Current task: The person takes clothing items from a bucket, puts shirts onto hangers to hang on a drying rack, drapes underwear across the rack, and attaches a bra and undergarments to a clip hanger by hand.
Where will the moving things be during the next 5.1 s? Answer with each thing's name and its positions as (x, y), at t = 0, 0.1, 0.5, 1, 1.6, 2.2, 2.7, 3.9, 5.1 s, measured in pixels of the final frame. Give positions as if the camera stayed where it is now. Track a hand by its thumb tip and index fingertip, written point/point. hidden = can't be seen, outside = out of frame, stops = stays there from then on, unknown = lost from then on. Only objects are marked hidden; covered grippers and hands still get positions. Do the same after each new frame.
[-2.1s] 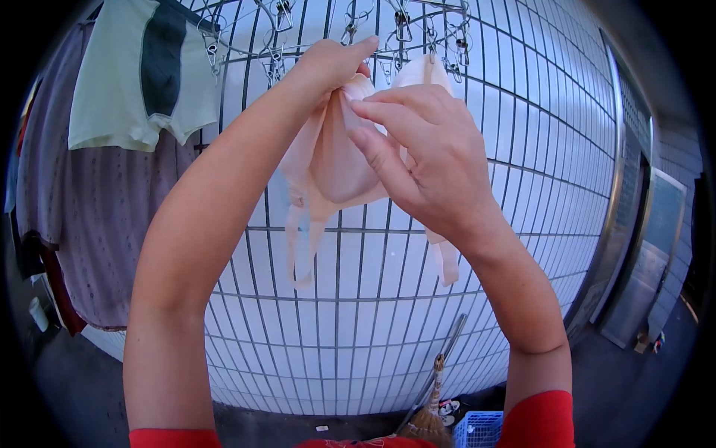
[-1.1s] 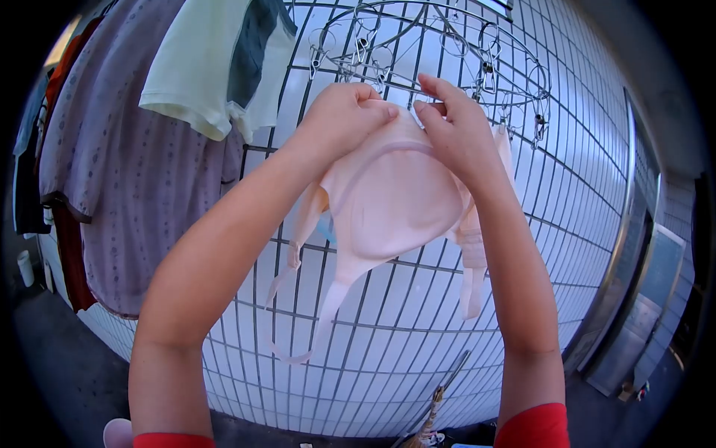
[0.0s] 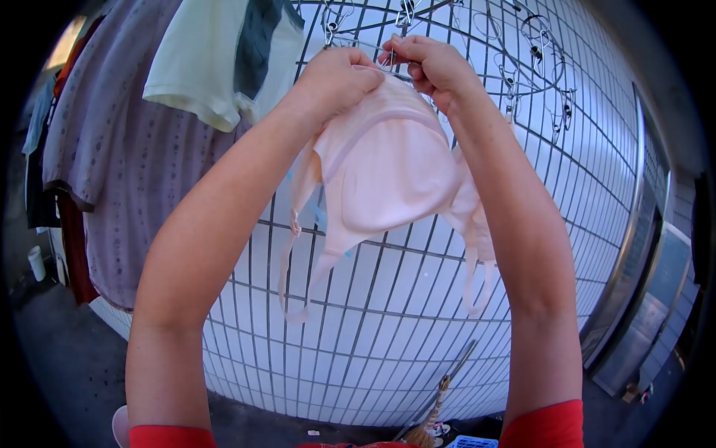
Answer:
pale pink bra: (394, 170) (396, 172) (425, 174) (275, 312) stops
pink plastic bucket: (121, 426) (121, 426) (121, 426) (121, 426) (121, 426) (121, 428) outside outside outside
light blue underwear: hidden hidden hidden hidden outside outside outside outside (132, 402)
round metal clip hanger: (447, 45) (450, 45) (502, 75) hidden hidden hidden hidden hidden hidden
left hand: (383, 77)/(374, 79) (382, 74)/(373, 76) (404, 64)/(400, 75) (251, 424)/(254, 428) (146, 443)/(152, 447) outside outside outside (73, 373)/(78, 369)
right hand: (393, 43)/(387, 47) (399, 43)/(392, 48) (448, 64)/(452, 57) (335, 409)/(330, 403) (164, 443)/(164, 443) outside outside (143, 439)/(144, 436) (144, 388)/(144, 393)

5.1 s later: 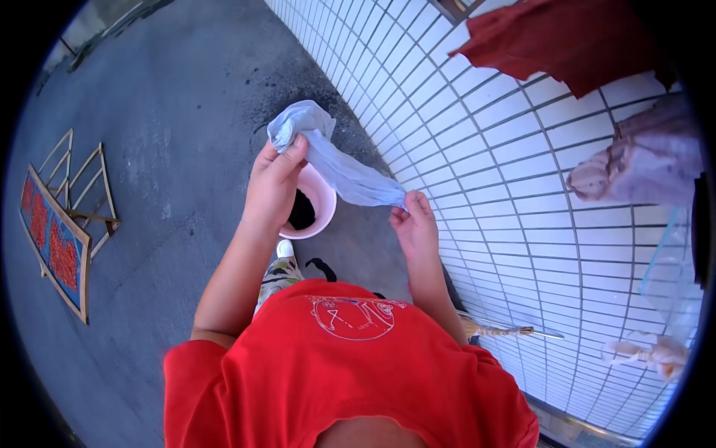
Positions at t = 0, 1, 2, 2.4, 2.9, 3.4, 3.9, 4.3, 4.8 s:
light blue underwear: (333, 162) (420, 231) (414, 234) (408, 254) (386, 202) (377, 207) (426, 249) (453, 258) (429, 216)
left hand: (294, 137)/(304, 126) (470, 291)/(483, 292) (424, 319)/(415, 301) (400, 256)/(364, 202) (401, 247)/(437, 222) (426, 268)/(441, 217) (374, 288)/(393, 260) (453, 303)/(444, 298) (454, 293)/(434, 270)
right hand: (414, 193)/(408, 197) (503, 308)/(503, 295) (530, 284)/(520, 279) (509, 296)/(500, 289) (509, 293)/(507, 290) (479, 333)/(479, 319) (564, 334)/(556, 325) (552, 360)/(547, 352) (541, 311)/(541, 308)

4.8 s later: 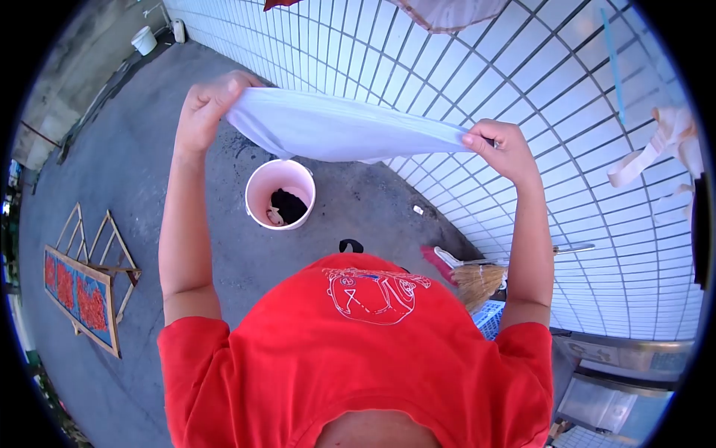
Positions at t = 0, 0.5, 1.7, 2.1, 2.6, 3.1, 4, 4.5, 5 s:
light blue underwear: (341, 128) (346, 196) (409, 190) (461, 216) (571, 270) (616, 242) (664, 177) (669, 181) hidden
left hand: (242, 89)/(253, 100) (276, 143)/(268, 145) (340, 103)/(333, 109) (435, 109)/(432, 124) (590, 246)/(590, 226) (635, 219)/(630, 220) unknown
right hand: (465, 138)/(472, 142) (420, 192)/(430, 194) (511, 233)/(513, 223) (520, 271)/(527, 256) (594, 254)/(595, 247) (664, 240)/(663, 233) unknown

